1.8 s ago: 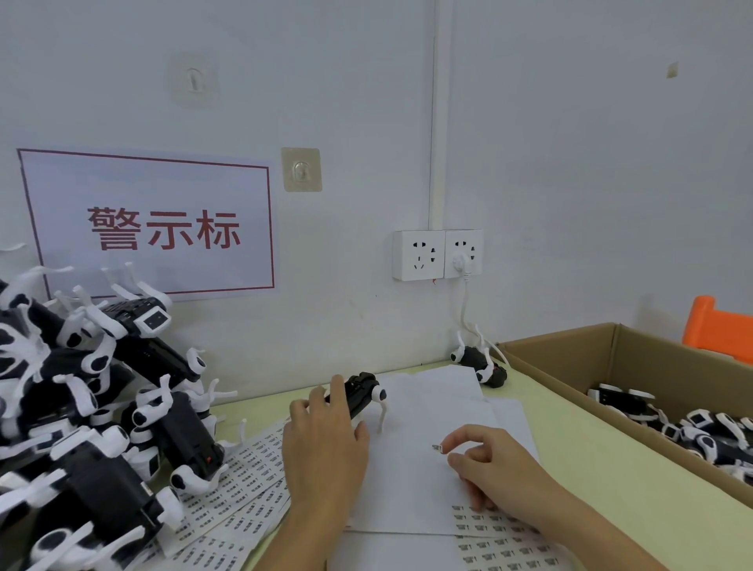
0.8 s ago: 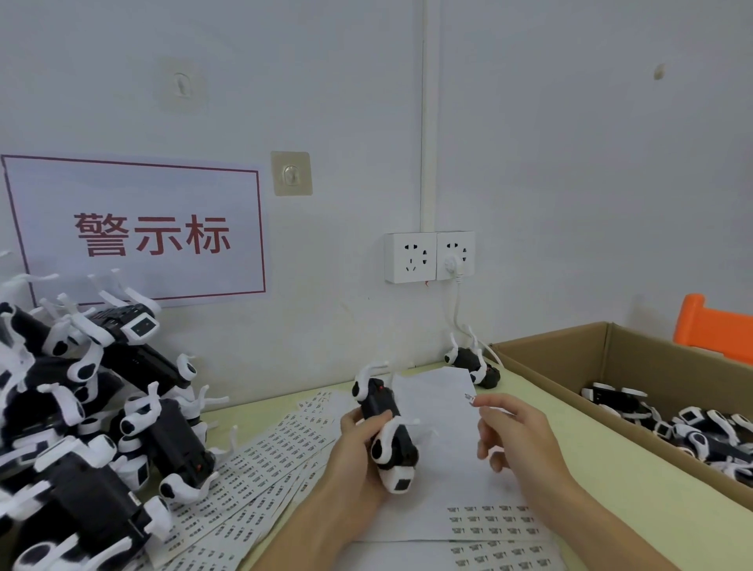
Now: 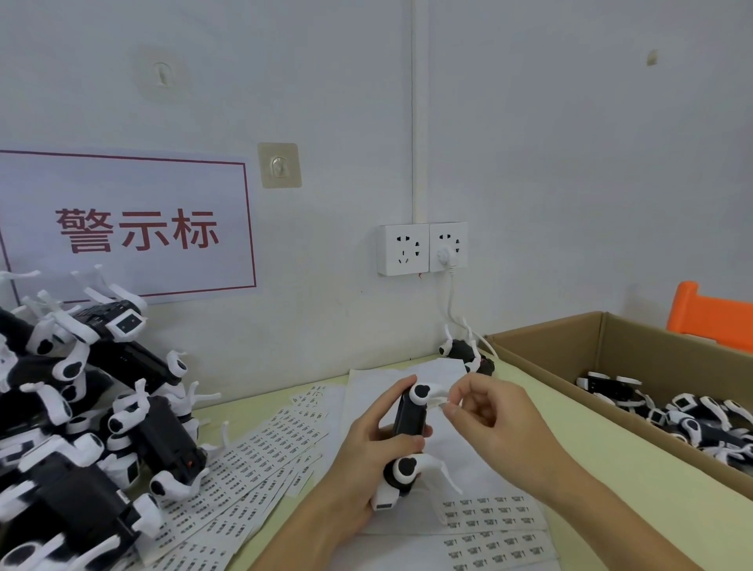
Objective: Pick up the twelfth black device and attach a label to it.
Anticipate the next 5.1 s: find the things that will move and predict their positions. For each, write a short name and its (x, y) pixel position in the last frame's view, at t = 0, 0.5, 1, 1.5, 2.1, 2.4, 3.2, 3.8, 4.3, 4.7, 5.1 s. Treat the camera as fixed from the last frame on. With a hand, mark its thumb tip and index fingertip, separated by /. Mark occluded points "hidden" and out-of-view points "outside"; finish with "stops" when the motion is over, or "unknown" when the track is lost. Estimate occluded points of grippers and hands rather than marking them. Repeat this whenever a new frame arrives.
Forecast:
small white label sticker: (442, 403) (429, 424) (421, 429) (421, 425) (423, 424) hidden hidden hidden (416, 419) hidden hidden
left hand: (427, 447)/(422, 379) (417, 446)/(422, 383) (430, 444)/(425, 379) (430, 439)/(428, 379) (428, 432)/(428, 379) (428, 426)/(427, 379) (427, 428)/(432, 380) (429, 428)/(436, 381) (422, 428)/(426, 384) (405, 437)/(416, 386) (402, 438)/(411, 383)
right hand: (442, 405)/(450, 415) (431, 421)/(439, 434) (425, 417)/(427, 428) (428, 412)/(423, 415) (429, 410)/(424, 416) (427, 409)/(423, 414) (429, 407)/(430, 412) (432, 402)/(432, 414) (429, 405)/(433, 414) (424, 443)/(416, 440) (422, 449)/(404, 441)

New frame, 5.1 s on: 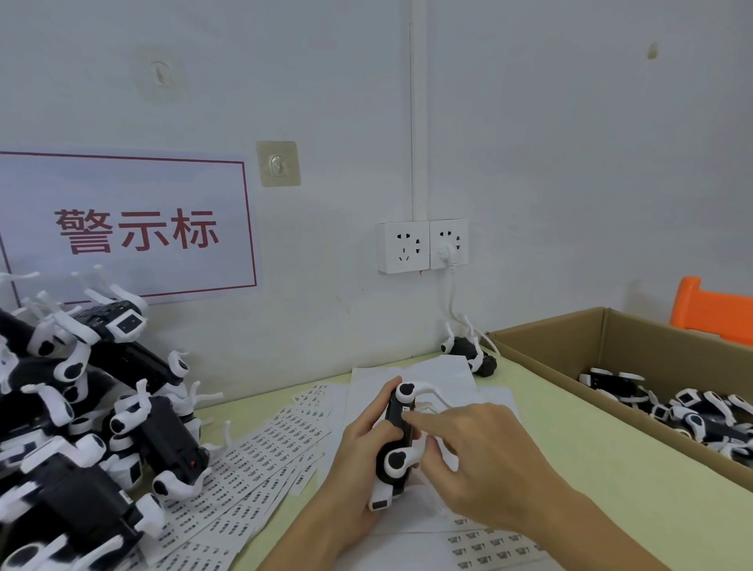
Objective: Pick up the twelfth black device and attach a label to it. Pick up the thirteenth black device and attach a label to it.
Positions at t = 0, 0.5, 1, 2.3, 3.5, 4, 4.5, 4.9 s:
black and white robot dog toy: (397, 439) (389, 437) (385, 429) hidden hidden hidden hidden hidden
white backing sheet with a few labels: (421, 490) (421, 490) (421, 490) (421, 490) (360, 417) (268, 407) (191, 416) (149, 385)
left hand: (405, 436)/(413, 381) (397, 436)/(409, 383) (388, 422)/(386, 374) (377, 408)/(389, 404) (441, 498)/(436, 454) (353, 456)/(355, 422) (290, 420)/(296, 457) (286, 418)/(297, 396)
right hand: (425, 446)/(406, 439) (415, 426)/(381, 401) (420, 417)/(405, 418) (629, 380)/(606, 372) (478, 439)/(456, 400) unknown

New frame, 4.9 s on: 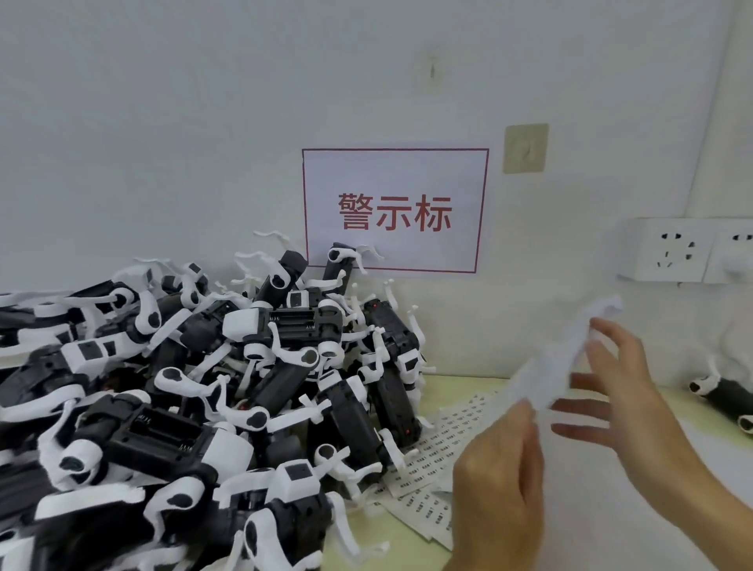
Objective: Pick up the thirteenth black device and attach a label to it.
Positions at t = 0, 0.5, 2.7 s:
white backing sheet with a few labels: (551, 377) (627, 392) (592, 445)
left hand: (541, 421)/(545, 400) (548, 378)/(552, 380) (420, 312)/(450, 266)
right hand: (583, 332)/(578, 307) (634, 382)/(602, 359) (518, 376)/(508, 363)

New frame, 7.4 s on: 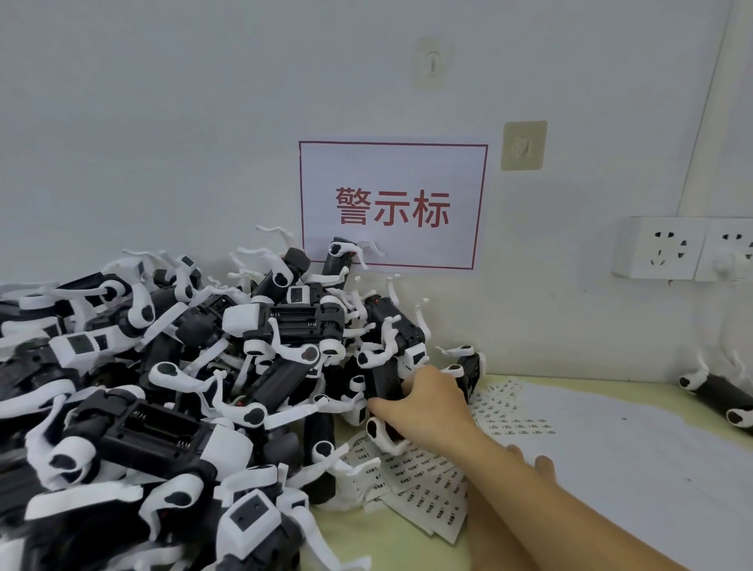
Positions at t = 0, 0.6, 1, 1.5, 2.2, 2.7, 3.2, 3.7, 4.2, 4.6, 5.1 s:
black and white robot dog toy: (386, 386) (448, 413) (529, 376) (551, 434) (592, 455) (536, 435) (547, 466) (584, 512) (569, 516) (600, 519) (600, 519)
black and white robot dog toy: hidden hidden (448, 384) (448, 384) (448, 384) (448, 384) (448, 384) (448, 384) (438, 379) (536, 355) (595, 361)
right hand: (374, 403)/(400, 416) (446, 411)/(448, 427) (551, 373)/(498, 371) (571, 411)/(555, 435) (613, 425)/(588, 444) (626, 438)/(613, 432) (635, 481)/(663, 435) (528, 388)/(518, 376) (431, 404)/(452, 387) (525, 374)/(515, 362) (588, 375)/(565, 358)

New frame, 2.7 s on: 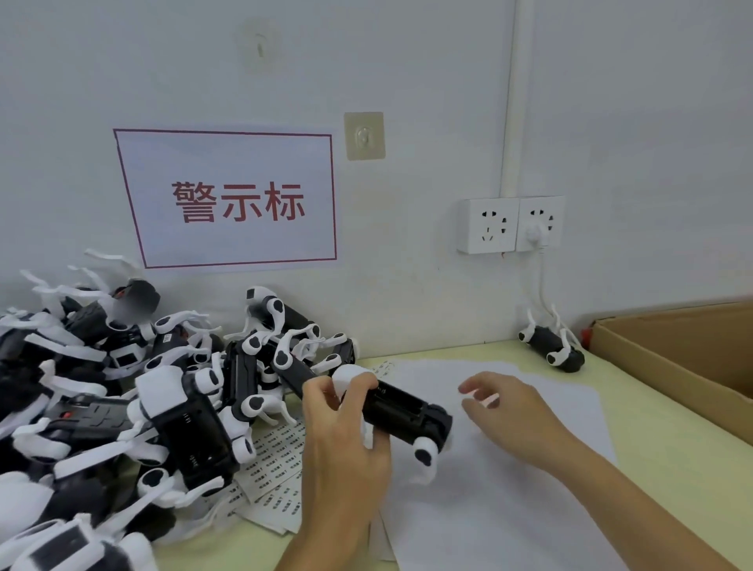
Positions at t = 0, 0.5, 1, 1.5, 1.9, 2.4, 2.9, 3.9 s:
black and white robot dog toy: (394, 409) (403, 434) (425, 469) (412, 477) (439, 472) (439, 472) (439, 472) (421, 467)
black and white robot dog toy: (296, 373) (296, 373) (296, 373) (294, 374) (372, 336) (407, 334) (370, 348) (447, 377)
left hand: (383, 423)/(385, 381) (388, 462)/(396, 420) (382, 421)/(407, 438) (340, 414)/(369, 451) (344, 405)/(376, 418) (411, 362)/(400, 349) (336, 361)/(367, 383) (481, 483)/(468, 442)
right hand: (462, 395)/(455, 391) (475, 429)/(498, 385) (374, 367)/(369, 357) (295, 400)/(315, 379) (371, 355)/(365, 344) (413, 347)/(399, 334) (416, 334)/(404, 348) (448, 394)/(462, 379)

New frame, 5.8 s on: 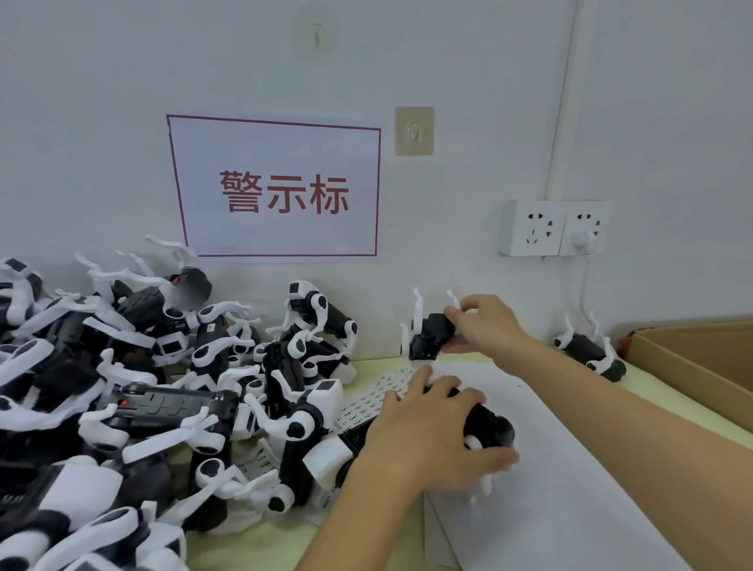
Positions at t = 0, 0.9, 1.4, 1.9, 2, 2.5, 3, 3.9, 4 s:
white backing sheet with a few labels: (529, 483) (529, 483) (529, 483) (529, 483) (529, 483) (529, 483) (529, 483) (623, 498) (665, 489)
black and white robot dog toy: (467, 418) (508, 420) (508, 420) (508, 420) (508, 420) (496, 416) (508, 413) (486, 405) (486, 406)
black and white robot dog toy: (431, 336) (581, 370) outside hidden hidden hidden hidden hidden hidden
left hand: (521, 447)/(491, 393) (580, 406)/(553, 321) (616, 525)/(637, 487) (592, 517)/(605, 527) (570, 476)/(567, 485) (455, 382)/(482, 383) (493, 419)/(502, 378) (471, 408)/(471, 373) (466, 410)/(470, 376)
right hand: (448, 310)/(454, 325) (617, 376)/(588, 376) outside/(752, 368) (608, 430)/(581, 421) (591, 437)/(565, 435) (538, 421)/(529, 393) (527, 427)/(517, 390) (661, 433)/(668, 446) (695, 415)/(684, 416)

